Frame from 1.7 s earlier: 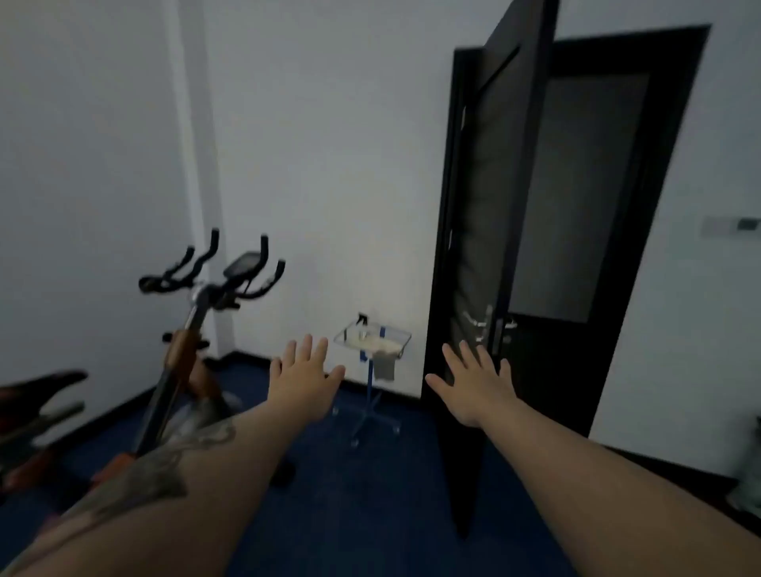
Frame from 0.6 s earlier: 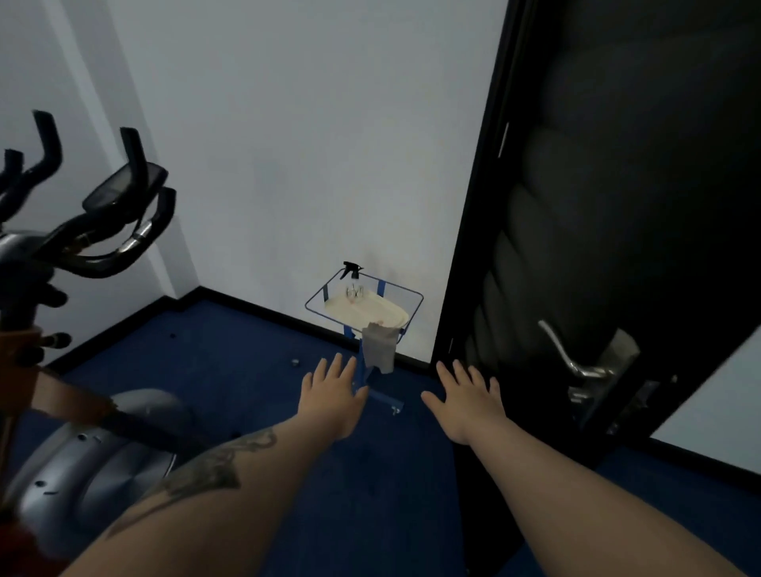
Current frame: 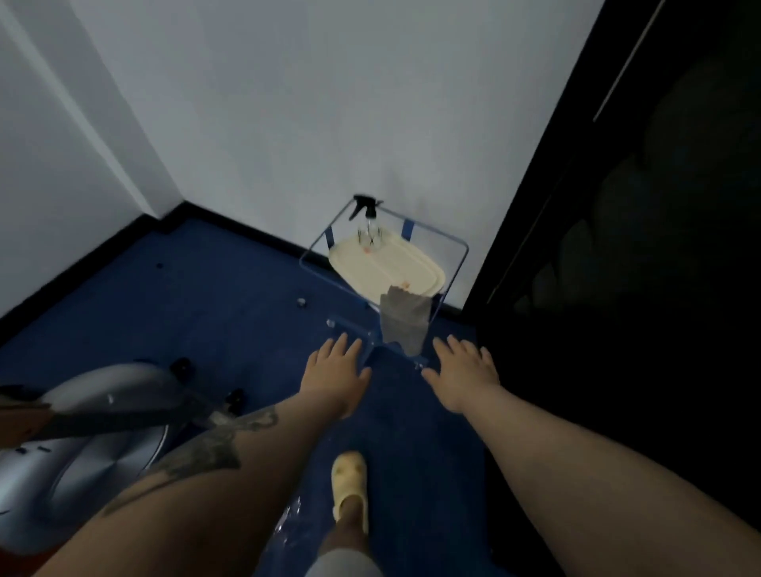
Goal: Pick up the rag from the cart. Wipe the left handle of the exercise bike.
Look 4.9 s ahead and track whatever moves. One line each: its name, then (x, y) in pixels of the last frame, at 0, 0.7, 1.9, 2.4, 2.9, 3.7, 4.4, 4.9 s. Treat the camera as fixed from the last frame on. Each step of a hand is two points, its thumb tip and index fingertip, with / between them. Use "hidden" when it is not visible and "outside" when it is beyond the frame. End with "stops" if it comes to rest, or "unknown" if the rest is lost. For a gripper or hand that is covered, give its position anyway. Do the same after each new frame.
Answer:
gray cleaning rag: (404, 319) (404, 317) outside outside hidden outside outside outside
left hand: (369, 361)/(357, 331) (356, 335)/(355, 318) outside unknown
right hand: (423, 363)/(437, 331) (421, 321)/(415, 324) outside outside unknown

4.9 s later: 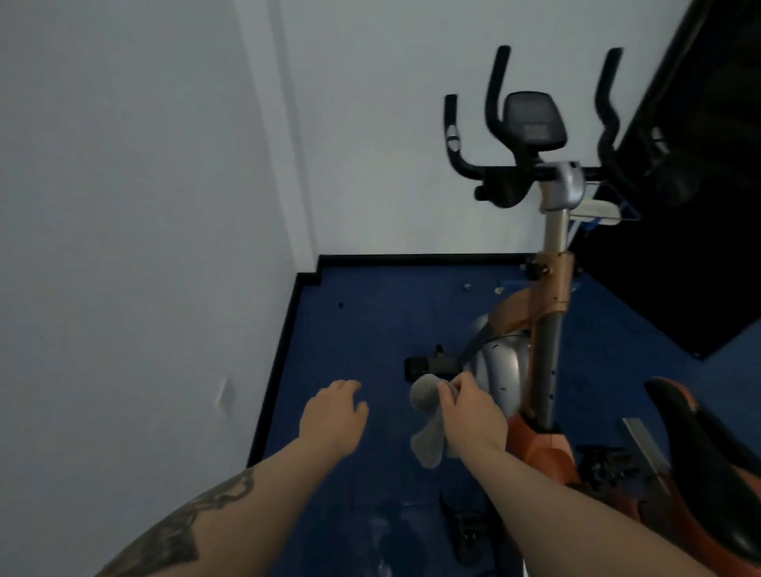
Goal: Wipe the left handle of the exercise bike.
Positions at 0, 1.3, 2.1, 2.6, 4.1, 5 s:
gray cleaning rag: (429, 416) (512, 158) (489, 166) (492, 176) (507, 181) (525, 171)
left hand: (363, 397)/(356, 378) (486, 161)/(496, 158) (480, 172)/(493, 164) (480, 167)/(491, 160) (487, 167)/(498, 166) (482, 163)/(496, 165)
right hand: (444, 380)/(452, 394) (498, 161)/(496, 167) (494, 164)/(492, 165) (493, 169)/(490, 172) (519, 153)/(519, 171) (538, 144)/(532, 163)

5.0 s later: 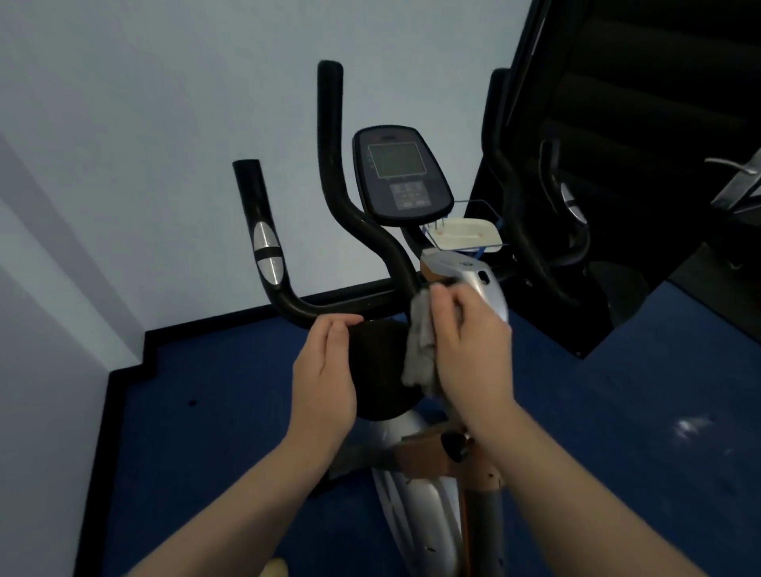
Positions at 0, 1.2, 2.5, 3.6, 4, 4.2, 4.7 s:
gray cleaning rag: (421, 341) (338, 336) (427, 360) (412, 290) (410, 276) (374, 243) (367, 228)
left hand: (335, 321)/(363, 321) (315, 339)/(340, 345) (373, 321)/(391, 312) (399, 326)/(400, 321) (409, 325)/(393, 319) (409, 326)/(386, 314) (287, 144)/(291, 150)
right hand: (435, 287)/(430, 318) (335, 315)/(349, 320) (428, 306)/(435, 318) (399, 286)/(407, 285) (399, 275)/(408, 273) (361, 224)/(371, 226) (356, 229)/(364, 228)

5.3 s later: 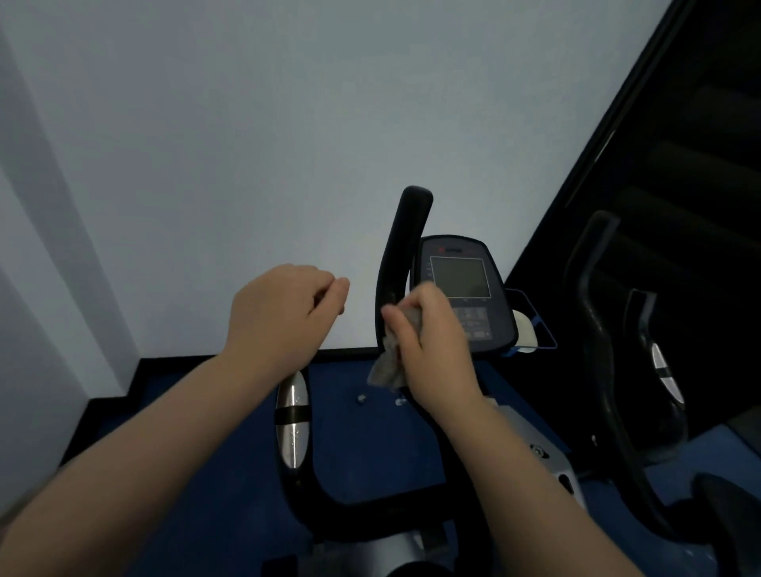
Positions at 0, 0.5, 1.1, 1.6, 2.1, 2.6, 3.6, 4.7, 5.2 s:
gray cleaning rag: (394, 351) (380, 319) (386, 316) (389, 289) (417, 210) (425, 238) (378, 275) (419, 357) (443, 399)
left hand: (341, 272)/(338, 314) (338, 273)/(332, 313) (339, 273)/(331, 315) (341, 272)/(338, 313) (341, 270)/(332, 313) (337, 267)/(331, 313) (336, 268)/(328, 313) (396, 333)/(419, 330) (394, 351)/(412, 352)
right hand: (383, 307)/(399, 319) (380, 274)/(393, 279) (378, 316)/(382, 306) (385, 279)/(398, 278) (410, 210)/(415, 202) (434, 207)/(437, 207) (374, 292)/(375, 282) (410, 331)/(412, 328) (439, 393)/(446, 389)

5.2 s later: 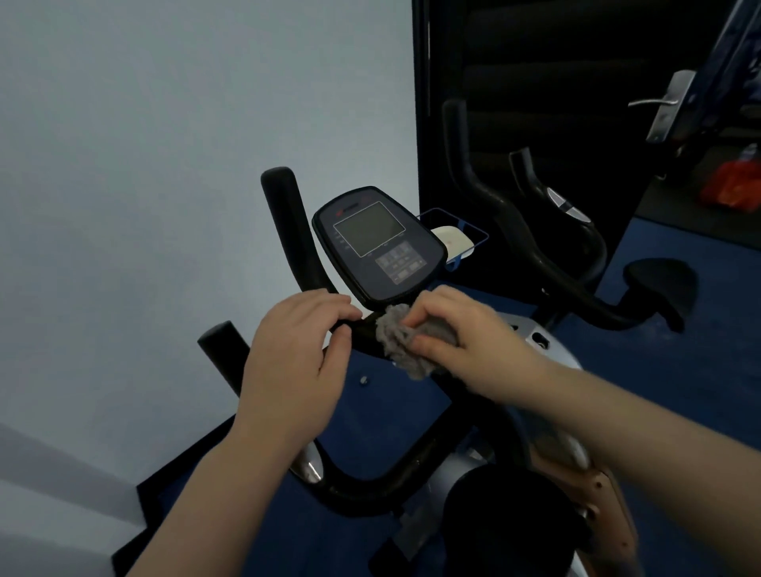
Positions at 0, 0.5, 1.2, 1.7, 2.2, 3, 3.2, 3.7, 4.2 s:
gray cleaning rag: (407, 339) (453, 353) (471, 361) (492, 388) (446, 384) (394, 446) (395, 433) (316, 501) (233, 411)
left hand: (341, 327)/(358, 318) (432, 350)/(442, 341) (446, 361)/(443, 335) (393, 369)/(411, 319) (368, 360)/(400, 340) (291, 383)/(318, 384) (289, 378)/(315, 379) (229, 339)/(256, 328) (207, 340)/(245, 322)
right hand: (401, 336)/(404, 330) (453, 351)/(449, 345) (476, 355)/(461, 346) (499, 409)/(487, 392) (447, 382)/(439, 360) (400, 439)/(395, 424) (416, 410)/(412, 406) (340, 451)/(339, 435) (258, 387)/(269, 392)

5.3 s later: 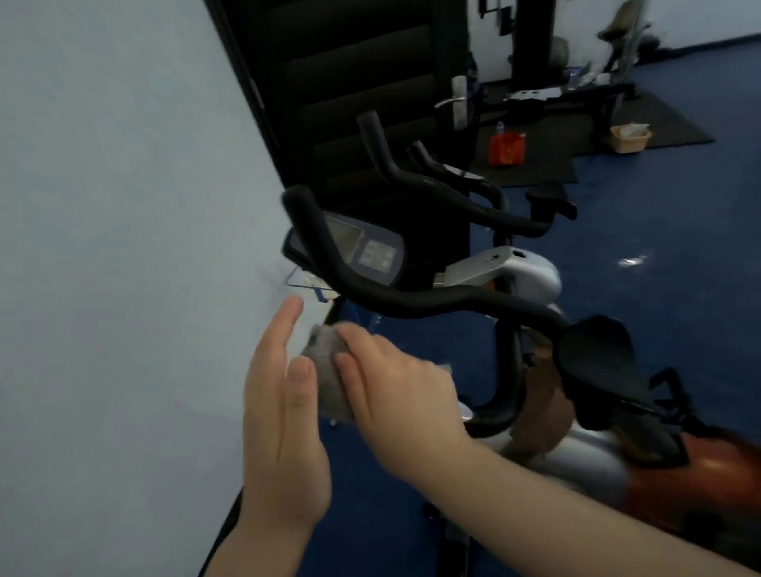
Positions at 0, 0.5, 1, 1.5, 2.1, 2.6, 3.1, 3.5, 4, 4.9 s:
gray cleaning rag: (326, 371) (472, 418) (514, 370) (495, 377) (494, 390) (494, 336) (494, 338) (455, 393) (343, 359) (383, 379)
left hand: (299, 356)/(302, 299) (410, 361)/(387, 398) (410, 358)/(386, 392) (407, 355)/(388, 393) (407, 356)/(386, 395) (411, 356)/(387, 396) (407, 355)/(387, 398) (371, 359)/(384, 344) (317, 395)/(314, 336) (343, 400)/(306, 336)
right hand: (336, 361)/(336, 341) (492, 406)/(498, 365) (538, 365)/(515, 361) (524, 360)/(522, 362) (500, 378)/(521, 369) (491, 344)/(536, 328) (493, 339)/(516, 336) (447, 408)/(446, 362) (336, 374)/(339, 344) (394, 409)/(393, 363)

